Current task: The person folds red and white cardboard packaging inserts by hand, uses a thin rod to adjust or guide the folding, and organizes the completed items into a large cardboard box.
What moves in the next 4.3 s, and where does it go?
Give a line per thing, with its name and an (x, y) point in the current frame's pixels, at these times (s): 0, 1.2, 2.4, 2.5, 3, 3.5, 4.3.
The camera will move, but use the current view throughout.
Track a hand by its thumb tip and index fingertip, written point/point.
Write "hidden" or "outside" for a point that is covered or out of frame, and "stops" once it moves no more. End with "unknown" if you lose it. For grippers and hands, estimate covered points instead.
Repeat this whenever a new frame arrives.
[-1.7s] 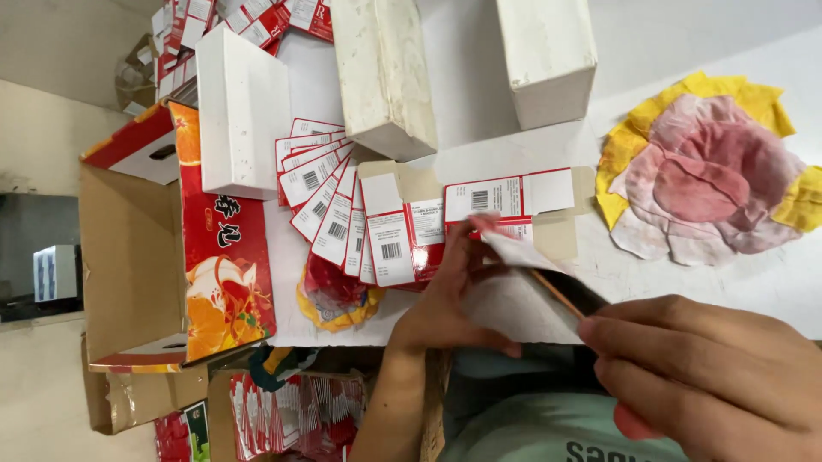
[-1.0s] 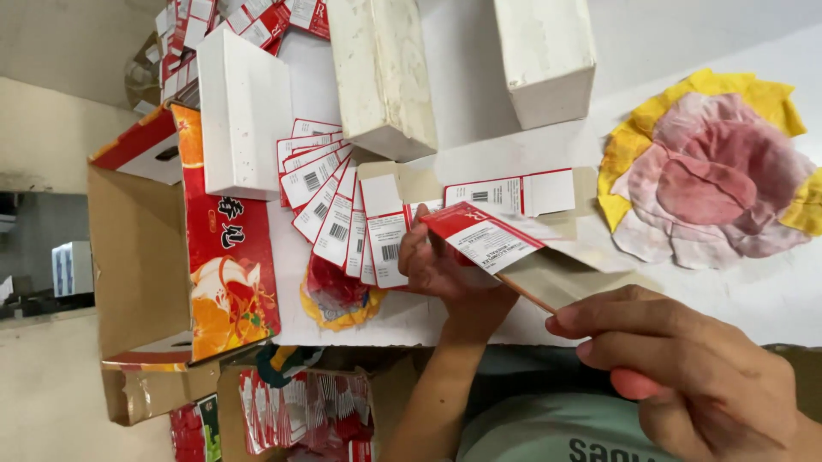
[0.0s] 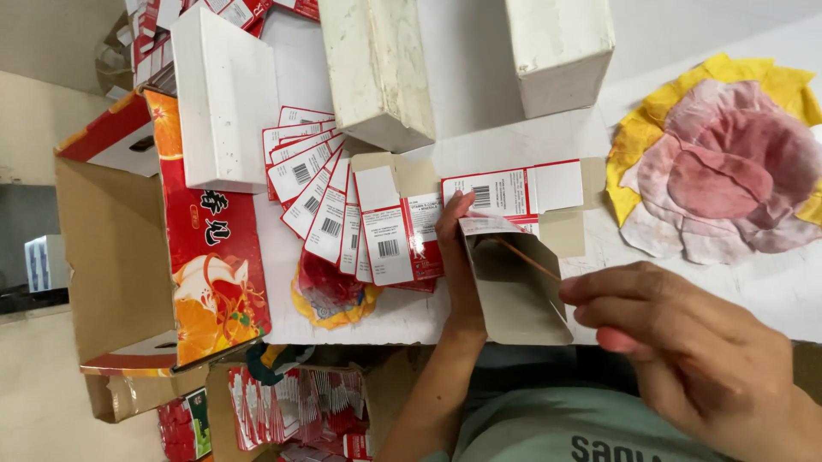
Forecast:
red and white carton: (509, 275) (460, 296) hidden hidden hidden hidden hidden
thin wooden rod: (539, 267) hidden (615, 173) stops
stack of flat red and white cartons: (340, 199) (340, 199) (340, 199) (340, 199) (338, 211) (350, 240) (410, 326)
flat red and white carton: (524, 199) (524, 199) (396, 262) (393, 276) (379, 267) (370, 283) (410, 446)
left hand: (511, 244)/(465, 202) (388, 262)/(395, 268) (349, 300)/(300, 280) (393, 309)/(327, 277) (390, 302)/(314, 272) (389, 307)/(293, 275) (404, 425)/(339, 315)
right hand: (599, 329)/(588, 313) (645, 281)/(634, 247) (420, 303)/(380, 264) (383, 249)/(366, 222) (320, 172)/(337, 114) (362, 230)/(358, 173) (472, 334)/(424, 320)

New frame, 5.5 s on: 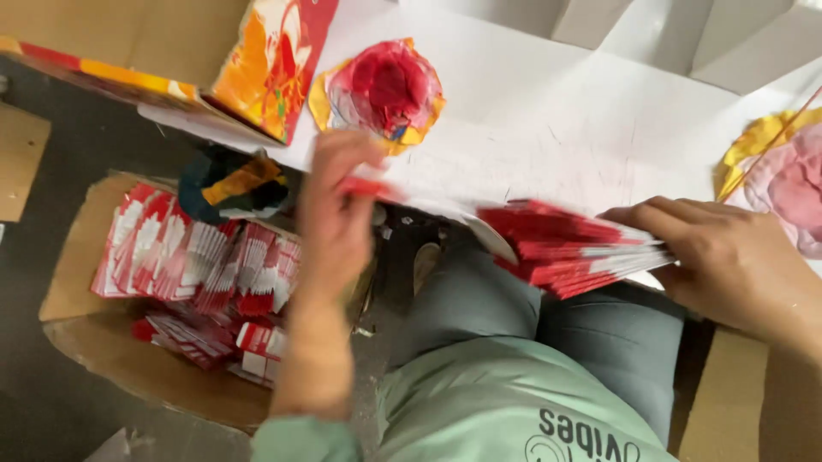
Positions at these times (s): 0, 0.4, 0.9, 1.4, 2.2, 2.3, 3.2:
stack of flat red and white cartons: (572, 248) (536, 244) (534, 191) (547, 155) (576, 176) (572, 172) (584, 190)
left hand: (380, 209)/(386, 182) (409, 160)/(415, 146) (493, 204)/(495, 124) (527, 200)/(469, 101) (529, 231)/(506, 143) (529, 229)/(505, 141) (538, 242)/(526, 130)
right hand: (647, 261)/(620, 216) (621, 253)/(577, 212) (608, 223)/(598, 167) (592, 196)/(614, 114) (608, 187)/(672, 99) (506, 252)/(562, 113) (569, 252)/(632, 155)

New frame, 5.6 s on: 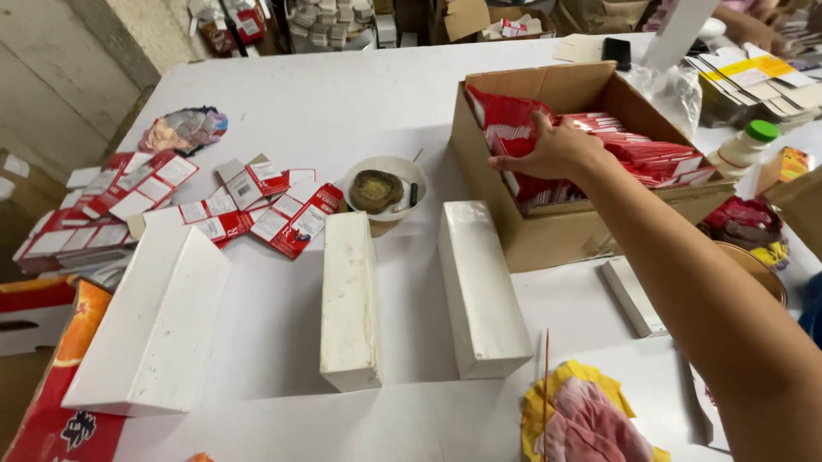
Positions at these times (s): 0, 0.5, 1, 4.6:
right hand: (498, 168)/(541, 110) (350, 254)/(358, 196) outside (530, 438)/(501, 403)

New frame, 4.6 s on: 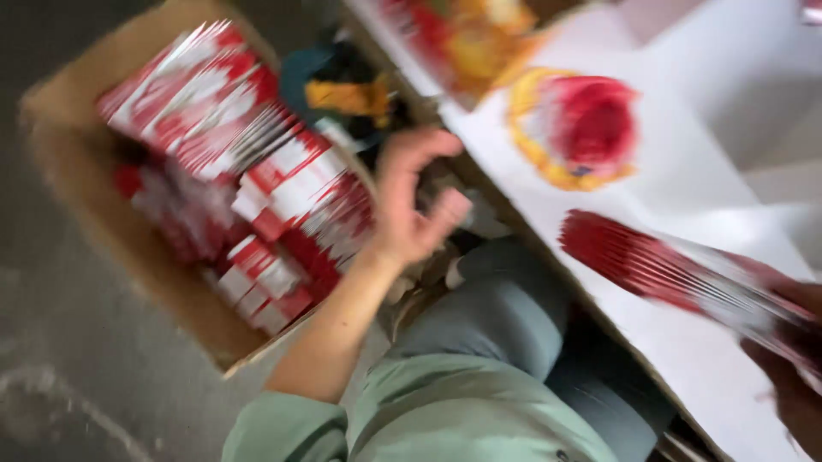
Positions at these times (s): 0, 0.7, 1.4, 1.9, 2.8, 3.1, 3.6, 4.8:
stack of flat red and white cartons: (674, 276) (743, 299) (734, 284) (752, 294) (752, 315) (740, 306) (729, 305) (807, 347)
small bundle of flat red and white cartons: hidden (662, 254) (698, 272) (716, 266) (642, 171) (625, 123) (714, 200) hidden
left hand: (466, 202)/(438, 142) (646, 279)/(665, 227) (668, 306)/(700, 227) (667, 261)/(671, 216) (633, 169)/(613, 120) (559, 117)/(542, 83) (622, 219)/(604, 187) (674, 206)/(667, 170)
right hand: (753, 356)/(766, 312) (745, 372)/outside (722, 337)/(818, 282) (709, 342)/(813, 283) (728, 346)/(791, 304) (718, 338)/(796, 298) (769, 350)/(740, 303) (754, 371)/outside

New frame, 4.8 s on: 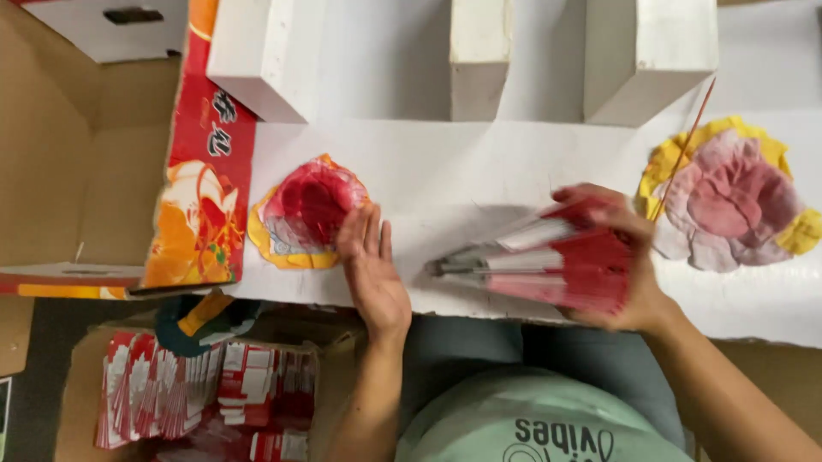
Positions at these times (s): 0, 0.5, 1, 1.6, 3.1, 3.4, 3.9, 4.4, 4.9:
stack of flat red and white cartons: (546, 261) (534, 251) (522, 266) (494, 264) (560, 264) (522, 268) (549, 272) (554, 294) (574, 298)
left hand: (380, 241)/(377, 205) (437, 257)/(445, 230) (442, 236)/(438, 218) (613, 384)/(570, 215) (531, 370)/(455, 204) (529, 354)/(487, 207) (537, 333)/(519, 211) (492, 298)/(593, 230) (501, 278)/(613, 247)
right hand: (546, 297)/(599, 208) (532, 302)/(613, 182) (533, 331)/(581, 197) (524, 342)/(573, 217) (565, 331)/(644, 172) (547, 326)/(533, 200) (559, 333)/(584, 228) (719, 285)/(729, 214) (718, 228)/(729, 216)

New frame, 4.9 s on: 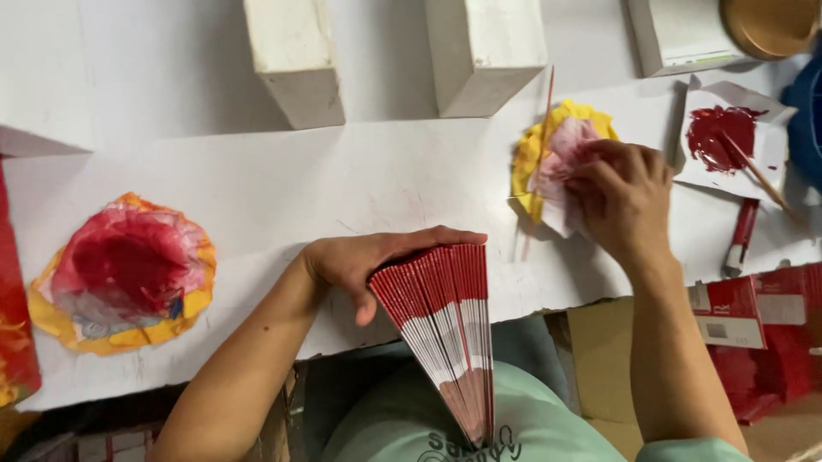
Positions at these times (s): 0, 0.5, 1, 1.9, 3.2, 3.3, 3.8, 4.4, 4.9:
stack of flat red and white cartons: (447, 321) (442, 340) (354, 398) (455, 337) (461, 352) (460, 350) (460, 346) (466, 347) (472, 351)
red-stained yellow cloth: (125, 275) (125, 275) (195, 248) (490, 211) (421, 263) (438, 235) (476, 208) (406, 223) (378, 244)
pale pink and yellow cloth: (565, 167) (576, 170) (587, 173) stops
left hand: (359, 330)/(479, 245) (395, 376)/(433, 272) (292, 444)/(357, 300) (397, 218)/(475, 252) (378, 219)/(461, 251) (380, 218)/(467, 256) (400, 216)/(476, 261) (450, 259)/(468, 254) (451, 260)/(468, 257)
right hand: (571, 190)/(578, 179) (352, 231)/(341, 211) (227, 219)/(226, 188) (500, 231)/(507, 222) (468, 263)/(462, 254) (474, 248)/(469, 244) (512, 193)/(499, 172) (455, 244)/(442, 240) (435, 266)/(414, 258)

